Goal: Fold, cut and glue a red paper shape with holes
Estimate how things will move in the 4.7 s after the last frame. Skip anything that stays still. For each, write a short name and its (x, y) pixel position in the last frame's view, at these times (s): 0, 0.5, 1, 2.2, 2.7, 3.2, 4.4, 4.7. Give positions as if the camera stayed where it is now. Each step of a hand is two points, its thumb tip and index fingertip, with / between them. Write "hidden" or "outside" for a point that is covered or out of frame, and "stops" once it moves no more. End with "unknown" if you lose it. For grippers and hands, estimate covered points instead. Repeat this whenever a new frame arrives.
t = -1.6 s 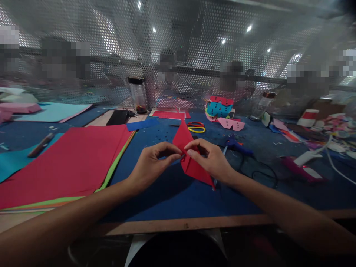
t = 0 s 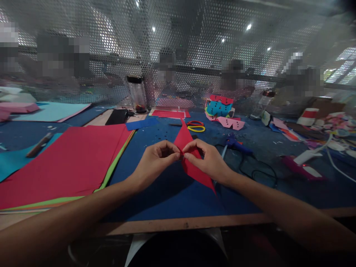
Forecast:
left hand: (182, 154)/(179, 154) (182, 154)/(173, 149) (184, 156)/(178, 147) (185, 159)/(185, 159) (182, 163)/(187, 158) (182, 164)/(186, 163) (184, 154)/(181, 159) (186, 159)/(185, 162)
right hand: (187, 154)/(184, 152) (187, 154)/(184, 152) (188, 154)/(185, 152) (188, 159)/(183, 151) (187, 162)/(183, 154) (187, 161)/(183, 153) (189, 153)/(185, 147) (189, 153)/(184, 147)

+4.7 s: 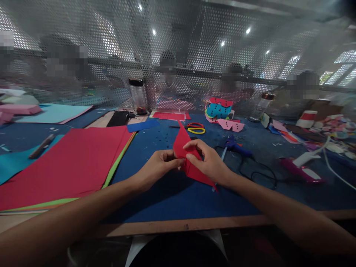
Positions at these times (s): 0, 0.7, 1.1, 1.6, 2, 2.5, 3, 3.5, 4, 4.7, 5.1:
red folded paper glasses shape: (189, 154) (186, 156) (185, 156) (186, 157) (188, 154) (196, 133) (191, 138) (189, 152) (182, 158) (176, 150) (168, 141)
left hand: (186, 161)/(185, 163) (186, 166)/(187, 163) (186, 165)/(187, 161) (185, 162)/(184, 160) (177, 147)/(180, 153) (174, 146)/(178, 150) (175, 147)/(178, 152) (174, 142)/(179, 154) (184, 162)/(183, 159) (185, 164)/(182, 159) (179, 152)/(175, 152)
right hand: (189, 155)/(185, 149) (188, 158)/(183, 152) (189, 156)/(182, 153) (196, 150)/(185, 147) (196, 148)/(187, 144) (204, 134)/(200, 135) (199, 138)/(196, 137) (198, 143)/(190, 140) (190, 153)/(180, 147) (189, 154)/(179, 140) (188, 162)/(181, 159)

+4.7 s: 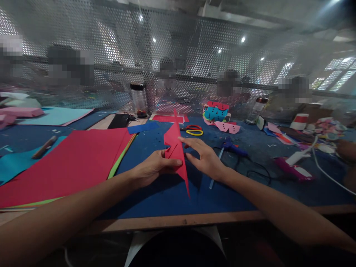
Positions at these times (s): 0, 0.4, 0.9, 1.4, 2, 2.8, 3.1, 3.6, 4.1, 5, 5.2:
red folded paper glasses shape: (175, 149) (168, 141) (169, 142) (170, 142) (168, 140) (168, 138) (168, 137) (168, 137) (170, 137) stops
left hand: (183, 162)/(181, 158) (178, 151)/(174, 151) (180, 156)/(176, 154) (180, 156)/(177, 153) (180, 156)/(176, 153) (180, 155)/(176, 153) (180, 157)/(175, 154) (180, 156)/(175, 153) (178, 153)/(176, 153) (182, 158)/(179, 153) (182, 157)/(179, 155)
right hand: (188, 153)/(178, 139) (187, 160)/(180, 158) (185, 162)/(180, 159) (184, 163)/(180, 159) (184, 162)/(179, 159) (184, 163)/(180, 160) (184, 162)/(181, 160) (182, 159)/(183, 158) stops

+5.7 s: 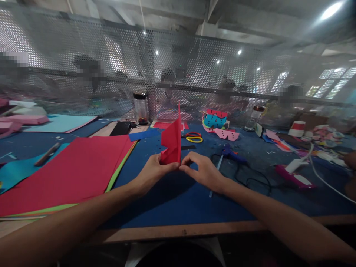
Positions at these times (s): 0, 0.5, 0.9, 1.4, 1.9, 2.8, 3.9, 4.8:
red folded paper glasses shape: (173, 145) (177, 148) (177, 148) (177, 150) (178, 150) (179, 150) (182, 146) (185, 144)
left hand: (182, 164)/(177, 164) (183, 169)/(181, 166) (185, 172)/(180, 167) (183, 173)/(178, 169) (184, 172)/(179, 170) (184, 175)/(178, 173) (187, 172)/(181, 176) (185, 166)/(183, 173)
right hand: (181, 167)/(183, 167) (182, 164)/(183, 163) (182, 164)/(183, 163) (182, 164)/(183, 164) (183, 163)/(184, 163) (183, 162)/(185, 164) (186, 157)/(189, 160) (188, 155)/(191, 158)

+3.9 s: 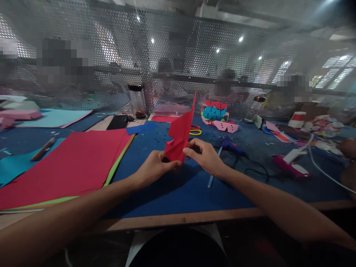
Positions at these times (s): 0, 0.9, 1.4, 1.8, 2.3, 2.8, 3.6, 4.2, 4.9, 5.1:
red folded paper glasses shape: (180, 138) (182, 136) (183, 136) (181, 138) (183, 138) (185, 138) (184, 141) (185, 141) (189, 137) (189, 137)
left hand: (185, 163)/(179, 167) (183, 158)/(182, 165) (184, 160)/(182, 165) (182, 164)/(180, 168) (184, 164)/(180, 168) (183, 164)/(180, 169) (181, 163)/(178, 167) (180, 159)/(176, 164) (176, 149)/(173, 153) (176, 149)/(173, 153)

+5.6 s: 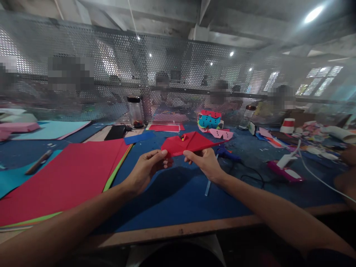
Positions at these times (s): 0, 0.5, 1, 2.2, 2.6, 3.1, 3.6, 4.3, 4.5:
red folded paper glasses shape: (186, 145) (186, 145) (181, 147) (180, 168) (183, 172) (185, 179) (185, 178) (185, 176) (183, 173)
left hand: (168, 152)/(168, 159) (171, 154)/(172, 158) (174, 159)/(172, 161) (173, 163)/(170, 163) (176, 165)/(171, 166) (177, 171)/(172, 171) (177, 171)/(176, 171) (177, 173)/(176, 173) (176, 170)/(174, 170)
right hand: (184, 151)/(186, 158) (184, 152)/(185, 159) (184, 152)/(185, 159) (182, 154)/(180, 161) (182, 154)/(180, 157) (183, 155)/(173, 159) (184, 153)/(175, 157) (184, 153)/(175, 155) (184, 153)/(176, 152)

